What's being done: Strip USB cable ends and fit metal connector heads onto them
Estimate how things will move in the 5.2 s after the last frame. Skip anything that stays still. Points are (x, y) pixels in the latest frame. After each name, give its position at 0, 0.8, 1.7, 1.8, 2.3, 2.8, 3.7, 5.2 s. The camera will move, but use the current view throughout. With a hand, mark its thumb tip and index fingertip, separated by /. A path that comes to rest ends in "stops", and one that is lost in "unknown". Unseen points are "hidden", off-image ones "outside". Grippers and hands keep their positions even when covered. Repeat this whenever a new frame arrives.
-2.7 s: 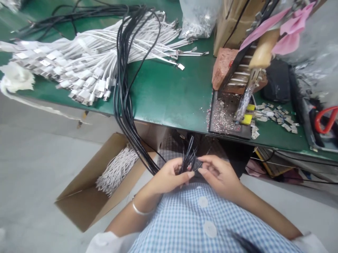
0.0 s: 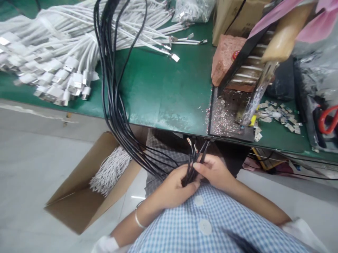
bundle of black cables: (112, 100) (112, 98) (112, 95) stops
left hand: (200, 182)/(200, 183) (193, 177)/(191, 184) (195, 179)/(192, 182) (195, 178)/(192, 182) (195, 179)/(192, 182) (195, 179)/(193, 181) (195, 180)/(193, 185) (197, 187)/(194, 182)

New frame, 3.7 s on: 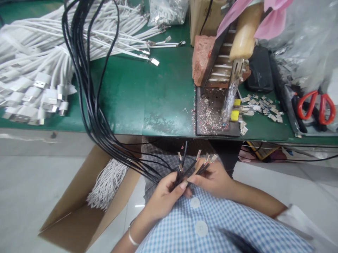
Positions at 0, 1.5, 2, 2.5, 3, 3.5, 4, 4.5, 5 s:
left hand: (189, 183)/(188, 188) (191, 190)/(188, 185) (196, 173)/(189, 175) (204, 156)/(199, 161) (202, 153)/(196, 157) (203, 152)/(196, 157) (202, 146)/(195, 151) (204, 141)/(198, 148) (206, 141)/(199, 150)
right hand: (190, 179)/(192, 188) (205, 171)/(203, 176) (218, 165)/(220, 178) (230, 156)/(228, 165) (227, 153)/(226, 161) (228, 151)/(225, 159) (235, 143)/(237, 145) (225, 140)/(231, 142) (225, 137)/(230, 140)

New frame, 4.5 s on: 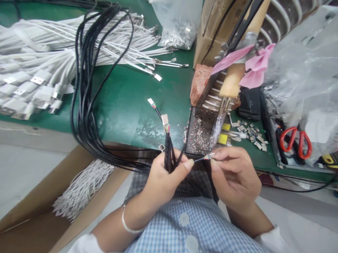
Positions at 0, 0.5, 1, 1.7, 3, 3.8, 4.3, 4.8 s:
left hand: (192, 162)/(185, 168) (194, 163)/(186, 172) (193, 161)/(186, 171) (194, 161)/(187, 170) (193, 159)/(185, 169) (192, 160)/(185, 169) (191, 161)/(184, 169) (189, 175)/(182, 186)
right hand: (212, 164)/(216, 169) (212, 161)/(215, 167) (213, 162)/(215, 166) (213, 162)/(215, 167) (213, 160)/(214, 165) (214, 162)/(214, 167) (212, 165)/(211, 168) (215, 174)/(217, 180)

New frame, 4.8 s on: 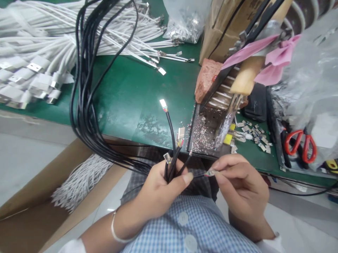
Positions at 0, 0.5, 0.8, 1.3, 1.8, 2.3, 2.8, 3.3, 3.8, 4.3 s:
bundle of black cables: (83, 105) (82, 107) (81, 107) (80, 109) (80, 111) (80, 111) (80, 111) (80, 110) (79, 109) (81, 108)
left hand: (191, 175)/(183, 185) (190, 178)/(180, 190) (192, 178)/(183, 189) (192, 189)/(185, 202) (190, 189)/(187, 201) (192, 188)/(188, 200) (192, 186)/(188, 201) (188, 186)/(189, 197) (179, 179)/(192, 181) (171, 174)/(187, 169)
right hand: (217, 174)/(220, 181) (215, 177)/(217, 180) (218, 177)/(220, 183) (204, 184)/(199, 174) (206, 182)/(201, 182) (206, 184)/(203, 183) (205, 185)/(203, 183) (206, 183)/(210, 194) (208, 186)/(214, 198) (244, 174)/(245, 182)

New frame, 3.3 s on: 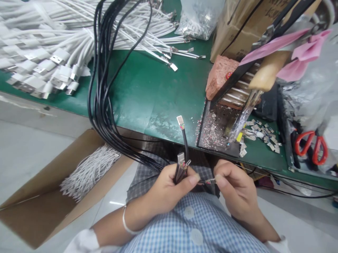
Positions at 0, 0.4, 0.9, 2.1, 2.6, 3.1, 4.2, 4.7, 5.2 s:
bundle of black cables: (101, 100) (100, 98) (100, 97) (95, 106) (97, 96) (98, 94) (101, 95) stops
left hand: (200, 177)/(198, 189) (191, 170)/(201, 174) (182, 166)/(195, 163) (188, 170)/(192, 187) (192, 171)/(191, 182) (197, 178)/(190, 184) (198, 175)/(197, 183) (197, 177)/(197, 171) (191, 169)/(195, 164)
right hand: (216, 176)/(220, 187) (218, 179)/(223, 190) (255, 169)/(255, 177) (283, 126)/(284, 133) (293, 133)/(289, 140) (297, 145)/(294, 152) (225, 170)/(225, 170) (229, 169)/(227, 169) (233, 171)/(233, 171)

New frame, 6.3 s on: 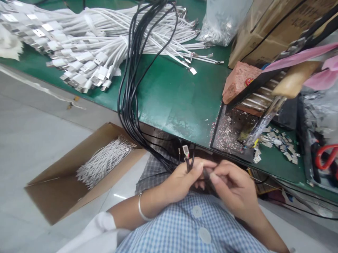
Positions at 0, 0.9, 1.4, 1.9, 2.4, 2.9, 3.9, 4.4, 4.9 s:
left hand: (205, 164)/(216, 169) (217, 178)/(210, 186) (218, 175)/(210, 184) (218, 180)/(207, 184) (213, 183)/(208, 201) (218, 185)/(222, 204) (219, 184)/(209, 192) (219, 183)/(210, 194) (218, 185)/(211, 196)
right hand: (211, 175)/(211, 183) (223, 175)/(226, 189) (223, 177)/(226, 191) (222, 179)/(220, 173) (226, 170)/(228, 185) (222, 172)/(226, 190) (220, 172)/(221, 188) (222, 174)/(223, 189) (221, 176)/(223, 191)

